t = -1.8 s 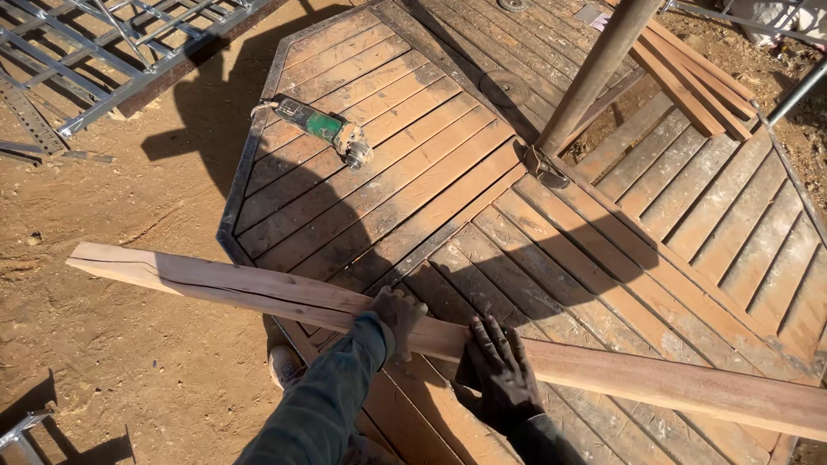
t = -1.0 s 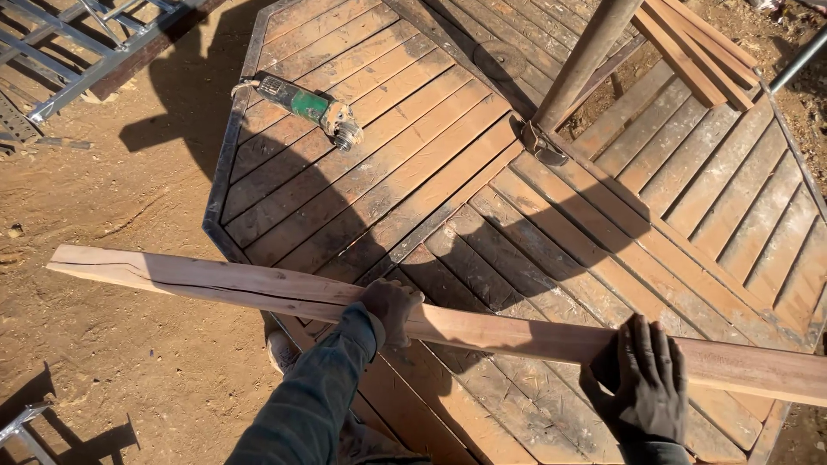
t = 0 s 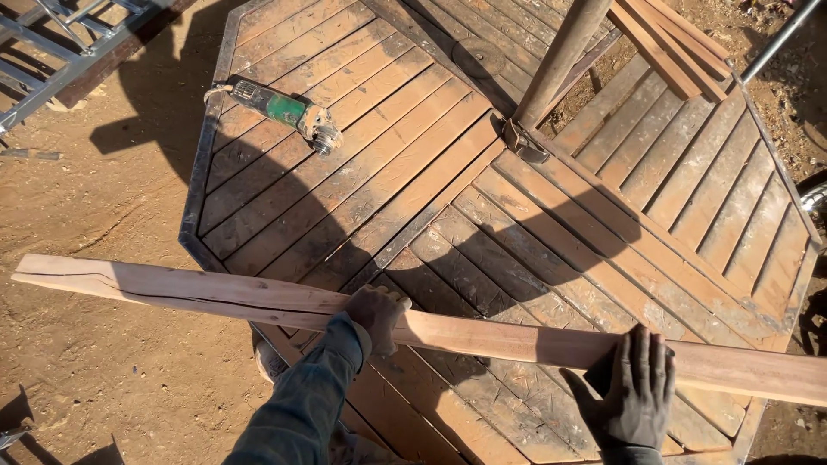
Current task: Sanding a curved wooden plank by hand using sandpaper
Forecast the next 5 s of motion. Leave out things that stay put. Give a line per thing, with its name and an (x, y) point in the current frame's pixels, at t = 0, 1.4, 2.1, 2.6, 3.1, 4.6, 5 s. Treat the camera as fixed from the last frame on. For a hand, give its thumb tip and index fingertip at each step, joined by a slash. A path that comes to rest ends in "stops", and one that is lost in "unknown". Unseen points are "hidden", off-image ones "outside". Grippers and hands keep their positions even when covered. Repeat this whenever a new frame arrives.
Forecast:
long curved wooden plank: (424, 329) (432, 331) (437, 329) (437, 329) (441, 326) (447, 317) (437, 318)
small piece of sandpaper: (612, 366) outside (801, 363) (570, 331) hidden outside (734, 272)
left hand: (386, 344)/(403, 310) (385, 340)/(399, 311) (391, 344)/(408, 295) (394, 348)/(404, 294) (395, 346)/(403, 299) (395, 336)/(396, 305) (395, 339)/(407, 290)
right hand: (563, 371)/(628, 334) outside (753, 411)/(784, 362) (579, 369)/(558, 337) outside outside (701, 336)/(723, 273)

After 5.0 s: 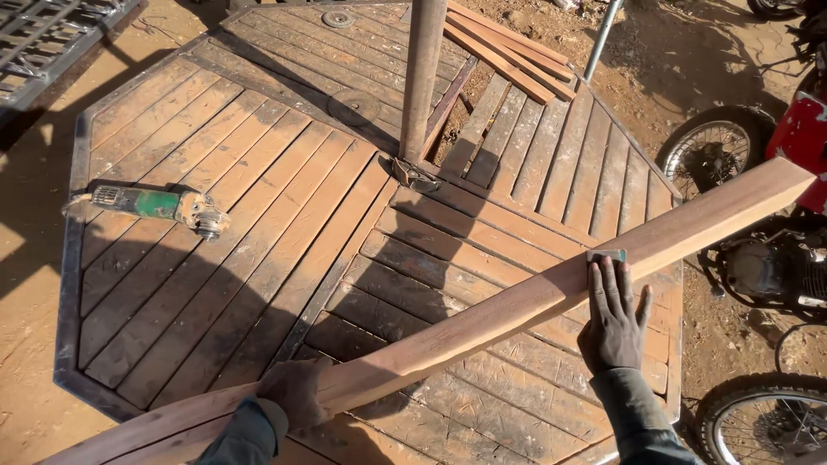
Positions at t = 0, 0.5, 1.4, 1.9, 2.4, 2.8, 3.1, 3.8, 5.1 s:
long curved wooden plank: (372, 375) (361, 374) (363, 373) (371, 370) (357, 378) (359, 373) (339, 374) (346, 369) (340, 367)
small piece of sandpaper: (606, 260) (441, 335) (471, 304) (501, 357) (496, 390) (445, 386) (443, 365) (159, 459) (171, 438)
left hand: (333, 413)/(335, 355) (332, 410)/(332, 345) (344, 406)/(337, 340) (339, 407)/(340, 352) (335, 393)/(334, 363) (329, 400)/(335, 355) (268, 396)/(246, 332) (265, 391)/(248, 329) (268, 381)/(250, 326)
right hand: (600, 323)/(596, 264) (465, 370)/(440, 331) (483, 332)/(475, 284) (489, 370)/(502, 330) (505, 385)/(505, 361) (467, 395)/(457, 346) (467, 365)/(455, 333) (294, 408)/(273, 374) (293, 413)/(269, 381)

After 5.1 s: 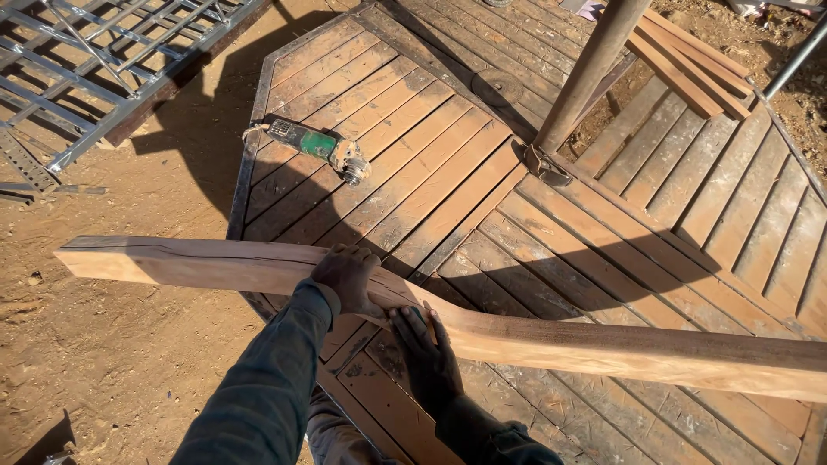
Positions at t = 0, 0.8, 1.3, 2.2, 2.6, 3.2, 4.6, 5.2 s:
long curved wooden plank: (446, 325) (436, 319) (428, 321) (462, 335) (438, 326) (443, 323) (471, 358) (464, 349)
small piece of sandpaper: (406, 318) (424, 323) (446, 304) (482, 340) (482, 340) (482, 340) (669, 409) (734, 412)
left hand: (383, 318)/(376, 266) (383, 325)/(376, 266) (384, 327)/(378, 267) (383, 330)/(374, 270) (381, 329)/(375, 271) (408, 315)/(402, 266) (446, 380)/(472, 338) (446, 333)/(442, 305)
right hand: (405, 351)/(393, 316) (411, 351)/(399, 315) (459, 358)/(437, 314) (490, 361)/(492, 331) (489, 337)/(475, 311) (540, 324)/(531, 308) (572, 419)/(594, 380) (440, 414)/(437, 369)

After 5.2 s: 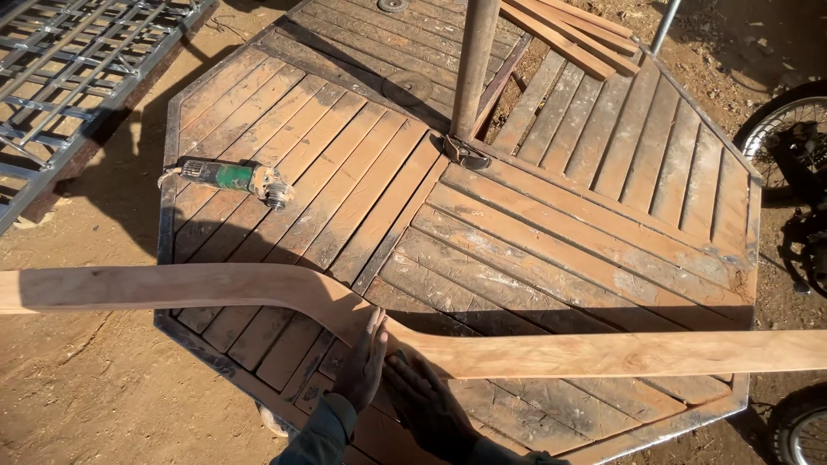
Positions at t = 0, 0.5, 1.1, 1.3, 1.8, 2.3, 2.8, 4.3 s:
long curved wooden plank: (407, 346) (409, 349) (406, 349) (408, 349) (427, 351) (433, 350) (482, 348) (419, 298)
small piece of sandpaper: (602, 345) (650, 337) (548, 328) (661, 340) (587, 325) (611, 312) outside (669, 280)
left hand: (383, 336)/(380, 309) (396, 345)/(392, 314) (392, 347)/(387, 313) (395, 348)/(391, 314) (428, 387)/(425, 335) (435, 399)/(430, 331) (468, 336)/(475, 325) (407, 325)/(411, 271)
right hand: (396, 416)/(383, 372) (627, 386)/(648, 344) (554, 381)/(547, 341) (648, 393)/(667, 342) (571, 383)/(568, 335) (536, 384)/(543, 342) (732, 389)/(770, 343) (580, 359)/(587, 307)

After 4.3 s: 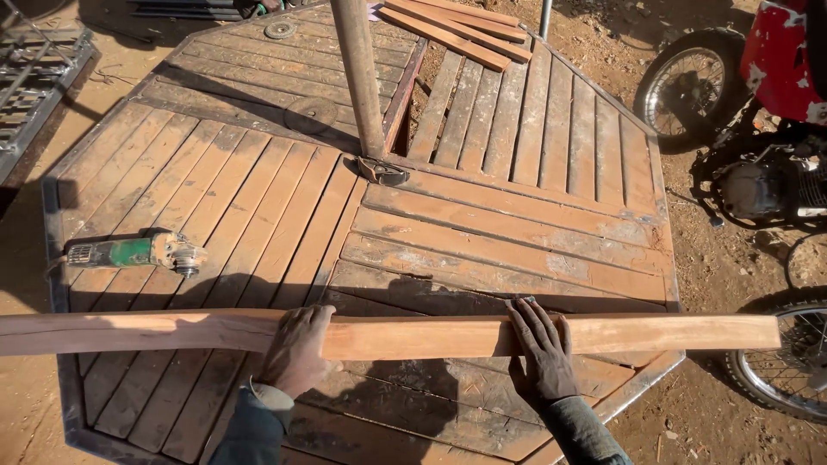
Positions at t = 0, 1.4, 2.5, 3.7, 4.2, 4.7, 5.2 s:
long curved wooden plank: (349, 338) (389, 344) (352, 356) hidden hidden hidden (363, 358)
small piece of sandpaper: (519, 318) (350, 322) (639, 313) (759, 316) (647, 305) (753, 325) (449, 336)
left hand: (342, 369)/(334, 312) (331, 335)/(323, 330) (314, 380)/(323, 329) unknown
right hand: (517, 360)/(511, 308) (337, 370)/(325, 327) (640, 352)/(625, 303) (744, 336)/(751, 301) (639, 343)/(633, 302) (727, 355)/(739, 307) (459, 386)/(436, 349)

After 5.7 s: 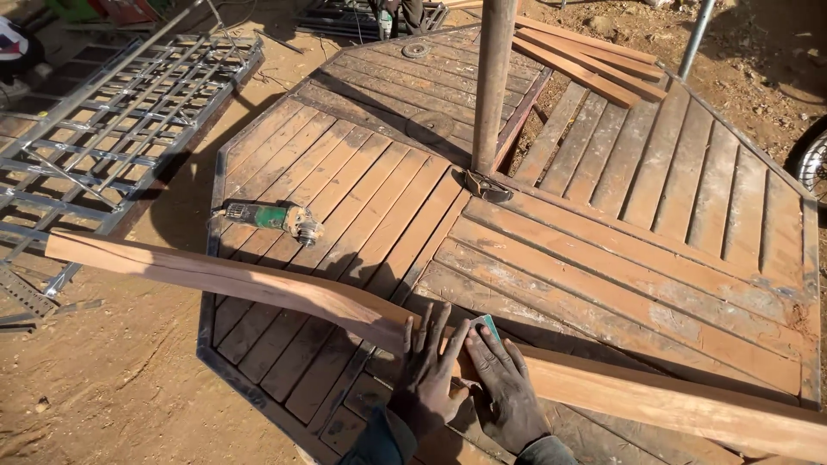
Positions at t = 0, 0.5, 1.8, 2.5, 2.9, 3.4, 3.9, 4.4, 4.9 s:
long curved wooden plank: (407, 333) (424, 335) (417, 373) (428, 414) (439, 414) (412, 406) (401, 395) (413, 403) (391, 398)
small piece of sandpaper: (481, 331) (494, 330) (368, 374) (390, 385) (398, 393) (351, 364) (423, 408) (363, 361) (421, 406)
left hand: (459, 386)/(464, 318) (501, 391)/(512, 333) (357, 401)/(365, 376) (388, 420)/(394, 392) (413, 434)/(418, 394) (352, 393)/(364, 357) (390, 424)/(398, 377) (373, 407)/(373, 357) (423, 463)/(415, 379)
right hand: (473, 388)/(469, 341) (498, 365)/(523, 307) (476, 402)/(462, 369) (479, 424)/(464, 398) (471, 436)/(464, 394) (457, 444)/(458, 390) (458, 444)/(463, 387) (459, 449)/(462, 387) (423, 431)/(431, 385)

